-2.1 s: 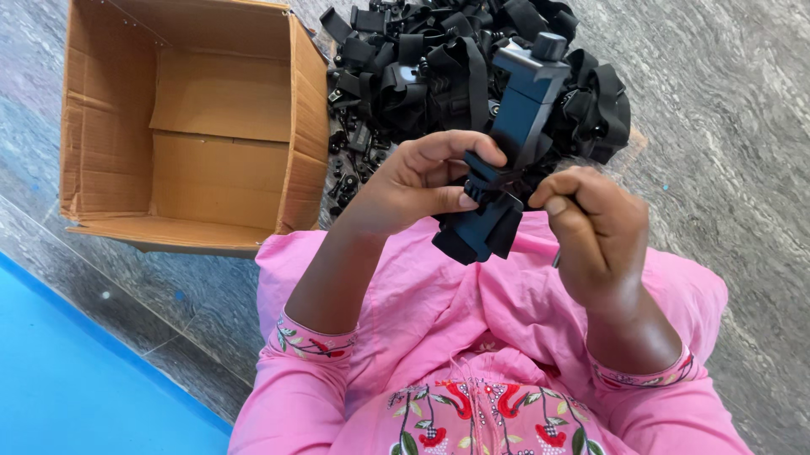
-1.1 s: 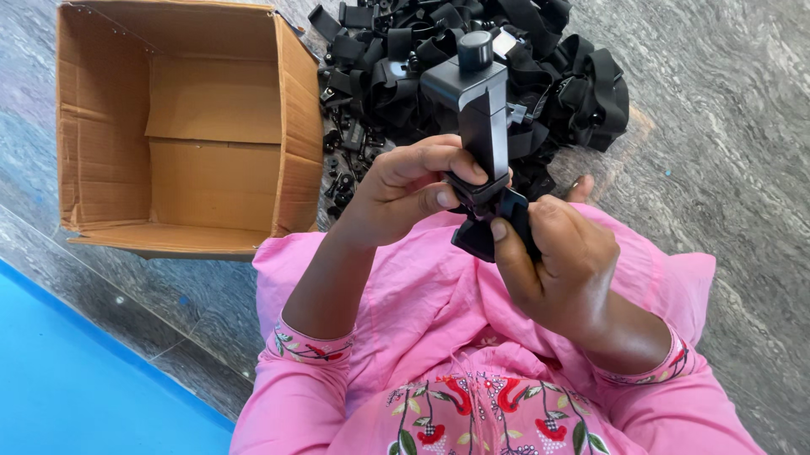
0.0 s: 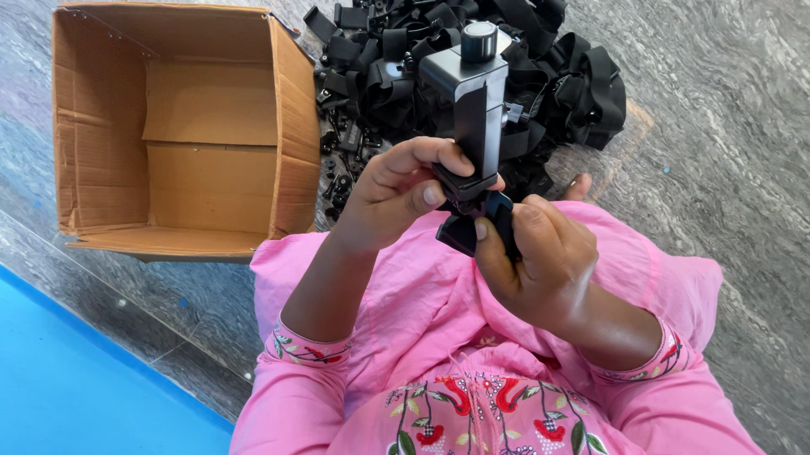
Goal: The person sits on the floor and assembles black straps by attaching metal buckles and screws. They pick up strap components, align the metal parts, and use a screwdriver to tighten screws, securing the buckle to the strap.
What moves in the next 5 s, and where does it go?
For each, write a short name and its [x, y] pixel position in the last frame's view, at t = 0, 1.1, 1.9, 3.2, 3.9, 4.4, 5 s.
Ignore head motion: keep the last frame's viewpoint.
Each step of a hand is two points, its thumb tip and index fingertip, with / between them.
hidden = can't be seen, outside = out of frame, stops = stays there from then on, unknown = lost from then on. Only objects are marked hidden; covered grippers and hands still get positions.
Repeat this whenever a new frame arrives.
black phone clamp with strap mount: [473, 142] [448, 134] [460, 123] [449, 114] [446, 113] stops
black thumb screw with metal shaft: hidden [515, 237] [480, 193] [481, 147] [482, 139] stops
left hand: [436, 193]/[459, 172] [419, 196]/[430, 163] [437, 180]/[448, 146] [441, 139]/[454, 99] [444, 138]/[454, 99] [433, 131]/[443, 94] [440, 132]/[450, 96]
right hand: [486, 216]/[517, 237] [490, 221]/[496, 185] [483, 201]/[509, 206] [494, 144]/[493, 120] [504, 135]/[502, 138] [505, 151]/[498, 108] [502, 138]/[495, 120]

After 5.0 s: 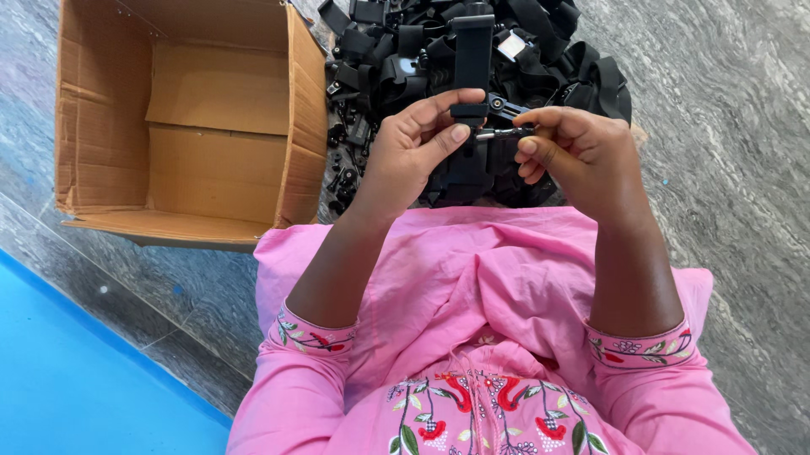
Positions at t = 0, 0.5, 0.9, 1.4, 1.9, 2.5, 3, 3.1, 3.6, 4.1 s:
black phone clamp with strap mount: [470, 107] [469, 109] [465, 109] [471, 115] [465, 114] [468, 117] [474, 121] [475, 114] [498, 138] [477, 164]
black thumb screw with metal shaft: [504, 133] [504, 138] [502, 134] [506, 141] [502, 139] [503, 143] [498, 144] [503, 142] [555, 149] [550, 186]
left hand: [466, 128]/[479, 93] [466, 129]/[478, 95] [463, 125]/[474, 93] [465, 130]/[478, 100] [460, 127]/[473, 98] [464, 132]/[477, 101] [468, 140]/[483, 104] [471, 157]/[481, 102] [482, 191]/[490, 153] [469, 219]/[460, 194]
right hand: [525, 139]/[519, 120] [537, 120]/[523, 156] [519, 151]/[516, 121] [535, 165]/[534, 119] [527, 164]/[526, 112] [519, 147]/[515, 131] [515, 157]/[507, 148] [518, 153]/[516, 144] [581, 149]/[584, 147] [577, 183]/[580, 186]

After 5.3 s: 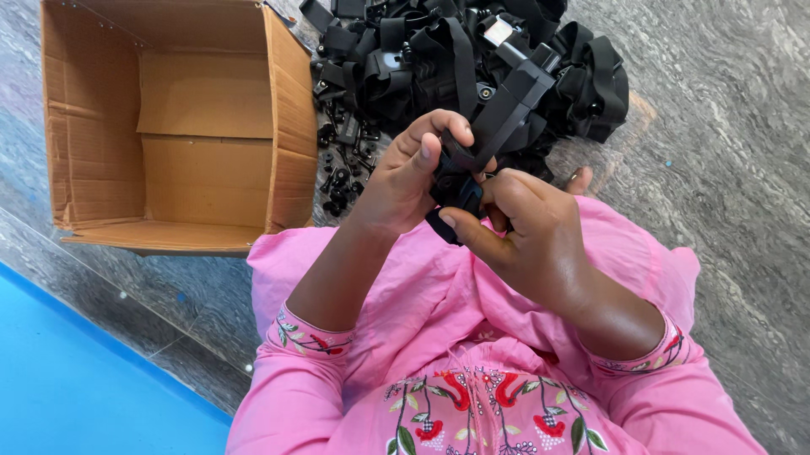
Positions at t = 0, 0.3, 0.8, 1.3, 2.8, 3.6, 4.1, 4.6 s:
black phone clamp with strap mount: [487, 136] [468, 127] [458, 130] [464, 130] [450, 111] [456, 121] [453, 117] [441, 112]
black thumb screw with metal shaft: hidden hidden hidden [518, 175] [530, 220] hidden hidden [488, 121]
left hand: [425, 141]/[461, 144] [419, 139]/[450, 134] [409, 147]/[438, 145] [413, 138]/[444, 137] [459, 128]/[460, 97] [423, 156]/[446, 135] [420, 149]/[440, 131] [399, 134]/[424, 119]
right hand: [447, 221]/[496, 216] [452, 207]/[491, 207] [436, 218]/[477, 200] [512, 180]/[534, 169] [475, 149]/[473, 167] [469, 185]/[498, 204] [460, 193]/[494, 195] [495, 112]/[494, 110]

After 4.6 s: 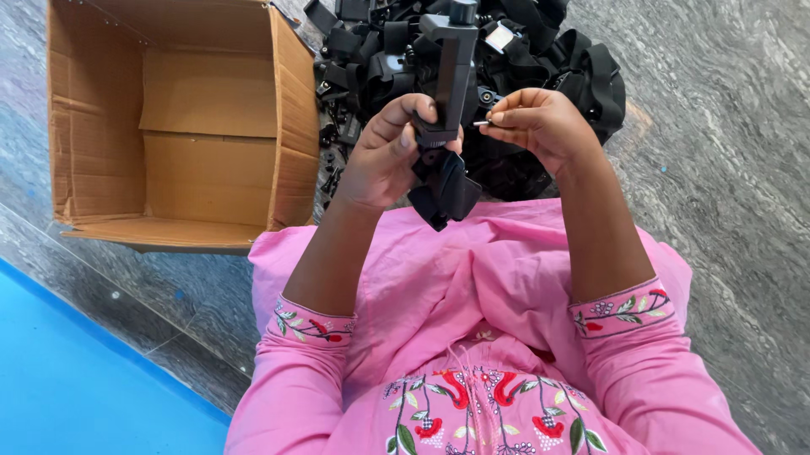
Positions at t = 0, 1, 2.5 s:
black thumb screw with metal shaft: [491, 123] hidden [462, 152]
left hand: [404, 133]/[429, 118] [417, 134]/[441, 117] [426, 125]/[444, 99]
right hand: [498, 113]/[497, 111] [450, 178]/[484, 184] [479, 170]/[468, 154]

